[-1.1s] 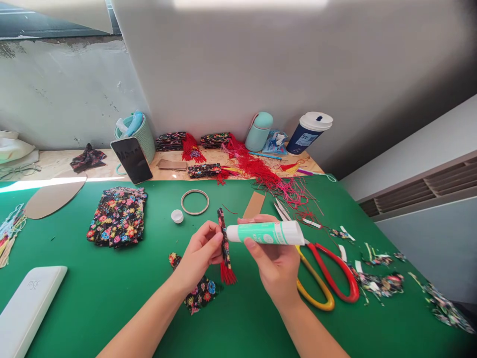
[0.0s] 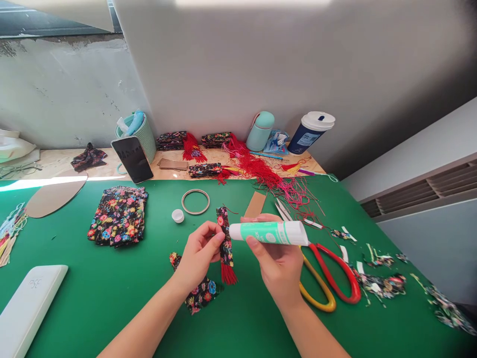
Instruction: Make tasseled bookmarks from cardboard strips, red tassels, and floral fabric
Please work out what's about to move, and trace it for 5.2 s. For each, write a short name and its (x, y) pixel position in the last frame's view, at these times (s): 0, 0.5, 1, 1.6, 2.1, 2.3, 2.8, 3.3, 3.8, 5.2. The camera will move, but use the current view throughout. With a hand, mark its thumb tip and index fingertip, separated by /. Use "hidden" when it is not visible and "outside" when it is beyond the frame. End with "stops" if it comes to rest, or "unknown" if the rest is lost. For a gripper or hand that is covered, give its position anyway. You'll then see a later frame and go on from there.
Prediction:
cardboard strip covered with floral fabric: (224, 238) (221, 235) (229, 242) (232, 257) (232, 258) (232, 257) (231, 259) (229, 260) (227, 263) (232, 262)
white and green glue stick: (268, 233) (268, 233) (276, 236) (258, 244) (258, 243) (258, 243) (257, 243) (258, 244) (257, 246) (262, 245)
left hand: (227, 230)/(222, 238) (223, 228)/(221, 234) (233, 240)/(223, 239) (236, 242)/(230, 250) (235, 242)/(234, 258) (231, 239)/(233, 257) (234, 240)/(238, 258) (233, 238)/(239, 254) (229, 234)/(233, 265) (230, 260)/(240, 257)
right hand: (249, 235)/(258, 221) (250, 234)/(258, 221) (260, 235)/(266, 225) (234, 231)/(235, 224) (233, 234)/(236, 226) (234, 233)/(236, 226) (233, 233)/(237, 227) (232, 235)/(238, 230) (231, 238)/(237, 233) (236, 235)/(243, 232)

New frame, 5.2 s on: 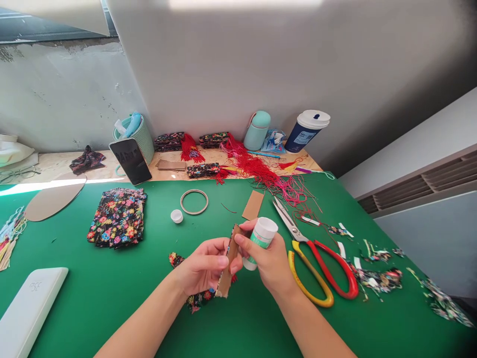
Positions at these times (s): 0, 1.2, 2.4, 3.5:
cardboard strip covered with floral fabric: (230, 261) (191, 231) (145, 208) (191, 224)
white and green glue stick: (259, 243) (219, 236) (161, 206) (165, 207)
left hand: (228, 258)/(238, 255) (217, 234)/(212, 224) (160, 199)/(151, 190) (190, 223)/(186, 198)
right hand: (233, 233)/(241, 231) (221, 247)/(232, 215) (227, 242)/(232, 218) (301, 242)/(290, 223)

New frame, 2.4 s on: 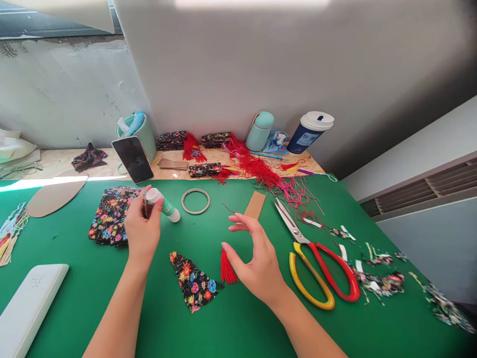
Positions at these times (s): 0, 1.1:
cardboard strip covered with floral fabric: (147, 206) (194, 223)
left hand: (162, 198)/(153, 188) (192, 222)/(188, 197)
right hand: (229, 242)/(234, 218) (303, 244)/(293, 224)

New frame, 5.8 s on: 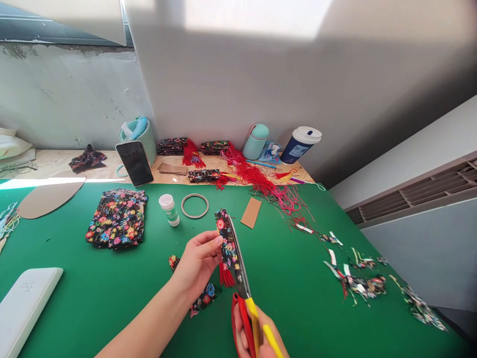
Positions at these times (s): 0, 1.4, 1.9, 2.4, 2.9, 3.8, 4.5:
cardboard strip covered with floral fabric: (227, 240) (210, 236) (211, 237) (211, 237) (215, 237) (210, 238) (208, 238)
scissors with red and yellow handles: (247, 296) hidden hidden (262, 289) (301, 268) (290, 270) (292, 272)
left hand: (224, 237)/(222, 234) (212, 235)/(222, 223) (210, 228)/(225, 226) (207, 224)/(224, 224) (218, 229)/(218, 229) (220, 230)/(216, 237) (220, 233)/(215, 236)

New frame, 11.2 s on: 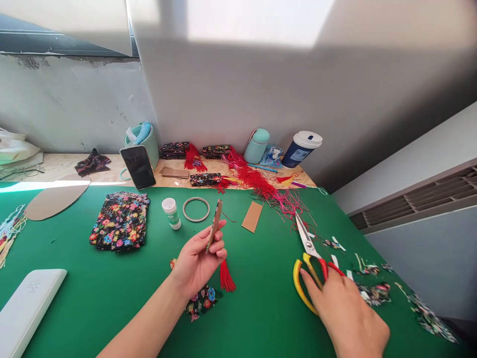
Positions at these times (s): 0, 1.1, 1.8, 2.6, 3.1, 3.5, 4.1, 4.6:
left hand: (216, 236)/(221, 222) (222, 243)/(223, 229) (223, 237)/(224, 230) (222, 238)/(222, 230) (221, 236)/(221, 226) (222, 237)/(221, 229) (224, 241)/(223, 233) (224, 242)/(224, 231)
right hand: (308, 267)/(322, 277) (219, 239)/(215, 246) (220, 240)/(218, 243) (220, 242)/(217, 246) (222, 241)/(217, 243) (221, 240)/(214, 242) (221, 241)/(214, 245) (223, 240)/(219, 245)

